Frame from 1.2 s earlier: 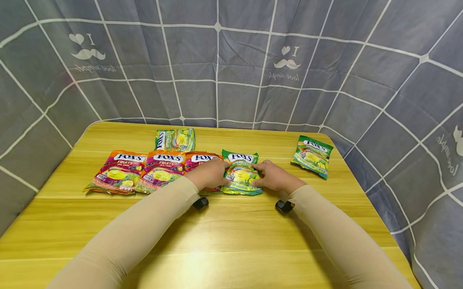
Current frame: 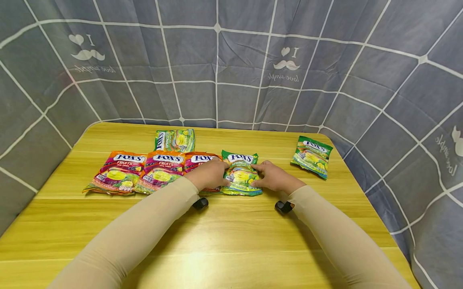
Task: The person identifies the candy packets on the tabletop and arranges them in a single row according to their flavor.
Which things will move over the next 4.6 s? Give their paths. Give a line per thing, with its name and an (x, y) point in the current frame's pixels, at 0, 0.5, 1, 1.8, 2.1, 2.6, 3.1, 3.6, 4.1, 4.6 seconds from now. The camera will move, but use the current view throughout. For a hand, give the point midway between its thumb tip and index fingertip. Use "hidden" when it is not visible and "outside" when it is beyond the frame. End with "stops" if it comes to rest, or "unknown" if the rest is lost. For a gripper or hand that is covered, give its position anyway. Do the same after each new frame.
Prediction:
green Fox's candy packet: (175, 140) (175, 140) (175, 140) (175, 140) (175, 140) (174, 141) (173, 140) (173, 139) (175, 128) (202, 123)
right hand: (248, 175) (248, 175) (248, 175) (240, 161) (212, 144) (191, 137) (185, 140) (184, 138) (188, 128) (215, 121)

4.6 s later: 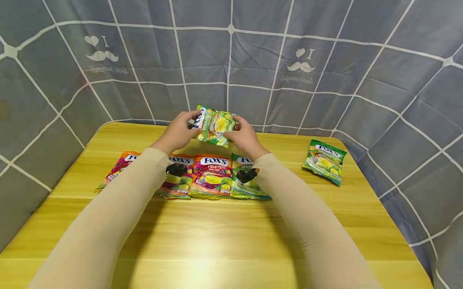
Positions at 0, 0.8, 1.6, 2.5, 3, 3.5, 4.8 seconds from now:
green Fox's candy packet: (214, 126) (274, 152) (296, 176) (297, 181) (297, 181) (299, 182) (306, 182)
left hand: (199, 120) (258, 136) (282, 159) (278, 179) stops
right hand: (226, 124) (283, 149) (298, 171) (294, 177) stops

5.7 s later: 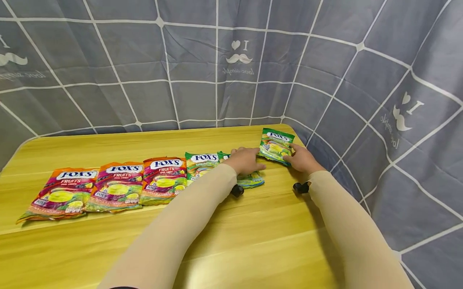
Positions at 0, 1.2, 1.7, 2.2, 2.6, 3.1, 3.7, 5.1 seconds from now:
green Fox's candy packet: (276, 146) (278, 152) (279, 152) (276, 162) (275, 166) stops
left hand: (262, 157) (264, 151) (269, 153) (269, 170) (265, 171) stops
right hand: (285, 150) (285, 156) (287, 154) (286, 163) (284, 163) (282, 165) stops

